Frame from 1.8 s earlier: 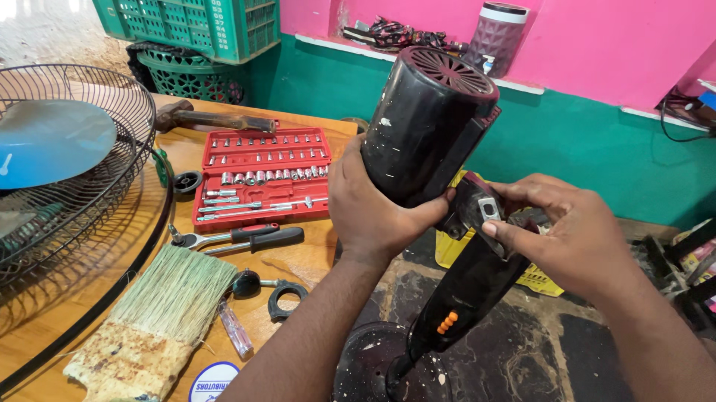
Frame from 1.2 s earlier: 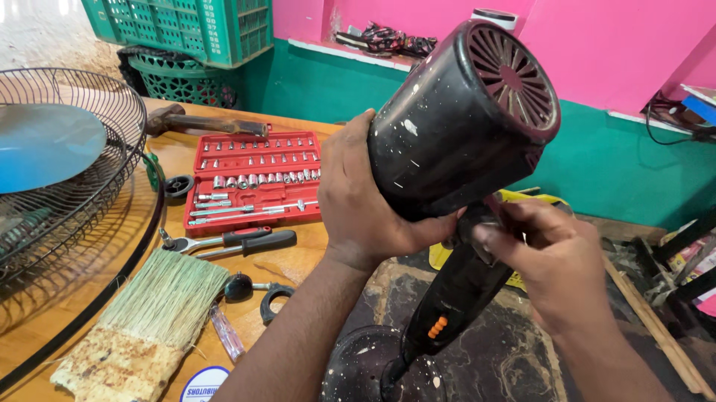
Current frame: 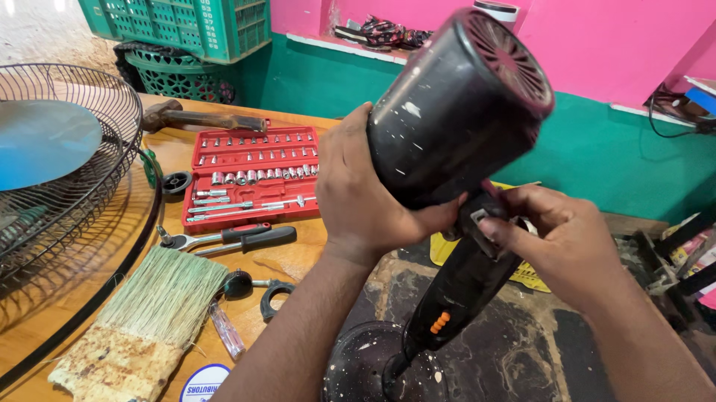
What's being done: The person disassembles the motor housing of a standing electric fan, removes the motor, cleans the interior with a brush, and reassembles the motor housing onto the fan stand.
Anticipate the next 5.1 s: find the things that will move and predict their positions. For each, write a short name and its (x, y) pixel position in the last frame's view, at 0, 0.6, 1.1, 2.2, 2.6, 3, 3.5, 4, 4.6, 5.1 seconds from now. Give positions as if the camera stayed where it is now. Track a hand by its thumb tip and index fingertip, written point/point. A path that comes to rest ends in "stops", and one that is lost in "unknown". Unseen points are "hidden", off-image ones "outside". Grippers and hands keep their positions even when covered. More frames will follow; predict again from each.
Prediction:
black fan motor housing: (456, 112) (427, 115) (445, 110) (447, 107) (478, 112) (495, 128) (452, 113) (402, 144) (410, 182) (406, 192)
left hand: (456, 191)/(367, 105) (447, 188)/(362, 121) (450, 184)/(361, 111) (446, 185)/(362, 102) (469, 190)/(378, 92) (483, 202)/(394, 91) (451, 190)/(367, 101) (421, 186)/(375, 161) (415, 202)/(401, 214) (413, 202)/(384, 223)
right hand: (486, 229)/(487, 210) (471, 212)/(496, 191) (467, 225)/(486, 197) (463, 237)/(491, 197) (474, 241)/(505, 198) (473, 246)/(497, 210) (455, 240)/(498, 200) (451, 263)/(516, 189) (461, 255)/(526, 191) (462, 250)/(518, 194)

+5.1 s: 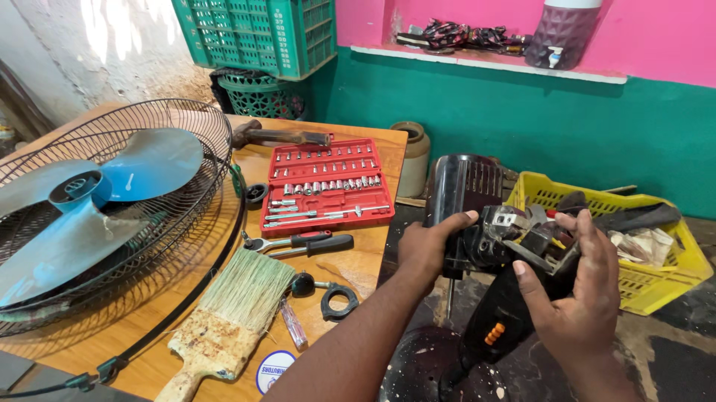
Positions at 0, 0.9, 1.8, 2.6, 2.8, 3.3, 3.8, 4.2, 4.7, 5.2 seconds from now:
black fan motor housing: (462, 203) (462, 212) (443, 229) (439, 240) (439, 240) (436, 231) (439, 224) (448, 209) (441, 189) (426, 183)
black fan stand with orange buttons: (501, 317) (522, 351) (536, 362) (567, 384) (569, 381) (527, 341) (525, 310) (531, 290) (523, 292) (476, 288)
left hand: (470, 214)/(441, 232) (468, 222)/(450, 243) (463, 207)/(456, 223) (426, 163)/(398, 196) (419, 172)/(401, 196) (480, 249)/(439, 258) (450, 226)/(448, 236) (466, 217)/(433, 227) (465, 208)/(400, 225) (457, 209)/(388, 217)
right hand: (520, 265)/(584, 210) (580, 268)/(584, 216) (573, 263)/(571, 214) (572, 262)/(569, 218) (570, 259)/(569, 214) (480, 318)/(501, 292) (468, 318)/(492, 295) (483, 302)/(503, 286) (470, 300)/(493, 276) (407, 283)/(408, 282)

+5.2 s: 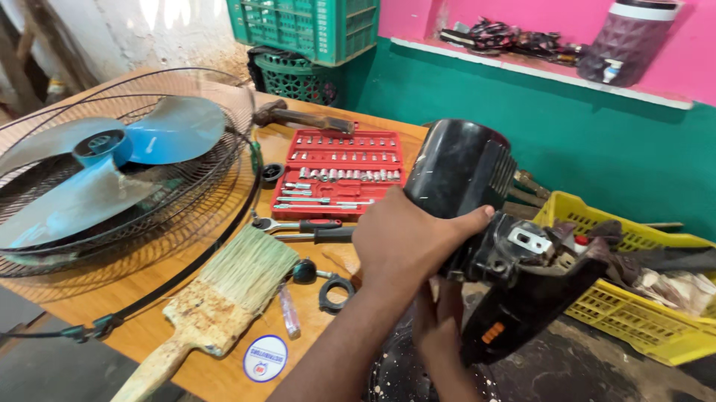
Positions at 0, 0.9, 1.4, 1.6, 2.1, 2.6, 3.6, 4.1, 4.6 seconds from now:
black fan motor housing: (456, 184) (437, 176) (425, 178) (431, 192) (411, 192) (423, 202) (381, 183) (388, 170) (357, 263)
black fan stand with orange buttons: (509, 318) (509, 318) (509, 318) (509, 318) (509, 318) (509, 318) (457, 276) (447, 273) (447, 273)
left hand: (487, 215)/(412, 213) (471, 201)/(398, 216) (452, 179)/(391, 212) (455, 195)/(412, 195) (430, 195)/(371, 180) (437, 203)/(377, 185) (396, 176)/(344, 177) (408, 184)/(375, 178) outside/(634, 338)
right hand: (420, 285)/(421, 285) (410, 275)/(418, 257) (467, 223)/(454, 217) (477, 206)/(454, 217) (451, 203)/(430, 206) (522, 326)/(557, 337) (436, 295)/(460, 272) (487, 341)/(491, 335) (678, 347)/(619, 284)

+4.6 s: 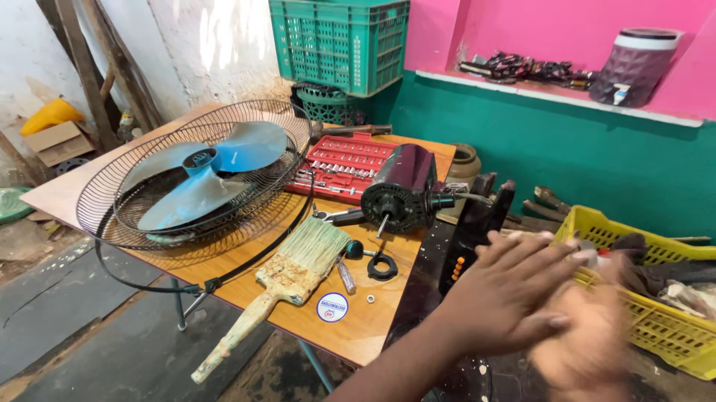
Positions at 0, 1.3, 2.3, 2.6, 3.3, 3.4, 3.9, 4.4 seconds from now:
black fan motor housing: (399, 188) (399, 188) (395, 141) (385, 140) (382, 142) (387, 142) stops
wide worn paint brush: (293, 270) (389, 235) (538, 197) (533, 182) (496, 169) (504, 158) (502, 130) (509, 155)
left hand: (565, 319)/(579, 251) (365, 266)/(372, 255) (431, 185)/(422, 172) stops
right hand: (618, 266)/(584, 233) (497, 346)/(527, 299) (526, 187)/(538, 195) (533, 154)/(545, 160) (482, 123)/(505, 129) (497, 112)/(518, 122) (488, 104)/(511, 108) (496, 151)/(529, 138)

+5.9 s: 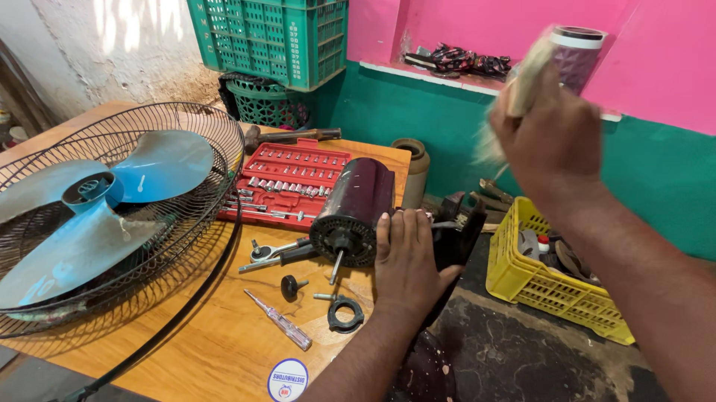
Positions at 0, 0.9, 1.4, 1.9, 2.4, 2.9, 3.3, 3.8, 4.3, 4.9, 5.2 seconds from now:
black fan motor housing: (354, 210) (353, 212) (355, 209) (358, 210) (368, 212) (378, 211) (380, 215) (380, 214) (370, 206) (378, 206) (377, 204)
wide worn paint brush: (515, 100) (496, 113) (459, 258) (497, 291) (546, 311) (546, 295) (489, 323) (486, 328) (543, 293) (431, 291) (462, 299)
left hand: (458, 270)/(417, 211) (454, 262)/(417, 221) (411, 250)/(415, 216) (409, 244)/(416, 229) (413, 244)/(420, 234) (414, 244)/(423, 238) (416, 245)/(422, 238) (416, 244)/(422, 241) (409, 247)/(410, 219) (415, 239)/(410, 217) (410, 239)/(406, 219)
right hand: (506, 94)/(529, 89) (496, 121)/(517, 115) (458, 299)/(473, 292) (483, 340)/(486, 330) (525, 358)/(528, 351) (564, 332)/(587, 330) (499, 325)/(503, 326) (495, 319)/(495, 321) (540, 326)/(561, 328) (429, 327)/(444, 319) (446, 331)/(468, 335)

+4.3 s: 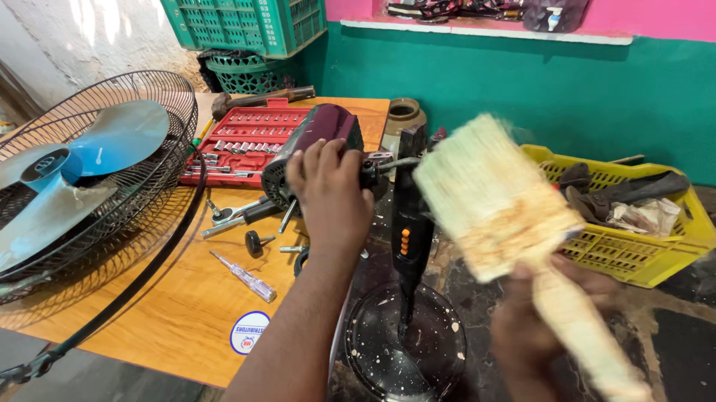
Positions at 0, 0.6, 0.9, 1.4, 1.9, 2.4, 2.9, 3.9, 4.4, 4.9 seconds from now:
black fan motor housing: (313, 147) (322, 147) (321, 145) (311, 145) (302, 145) (296, 143) (284, 134) (324, 151) (338, 150) (340, 154)
wide worn paint brush: (509, 223) (397, 238) (420, 238) (511, 215) (408, 167) (446, 47) (376, 31) (532, 278) (499, 272) (508, 271)
left hand: (364, 190)/(358, 157) (369, 181)/(358, 156) (363, 180)/(354, 158) (360, 185)/(348, 155) (356, 191)/(352, 158) (356, 189)/(355, 163) (311, 167)/(311, 144) (361, 204)/(364, 171) (368, 215)/(368, 172) (353, 198)/(363, 170)
right hand: (506, 259)/(531, 259) (398, 275)/(410, 266) (405, 274)/(426, 276) (442, 277)/(455, 263) (416, 183)/(440, 170) (462, 34)/(486, 35) (362, 28)/(380, 21) (564, 279)/(577, 278) (531, 273)/(549, 265) (543, 272)/(557, 264)

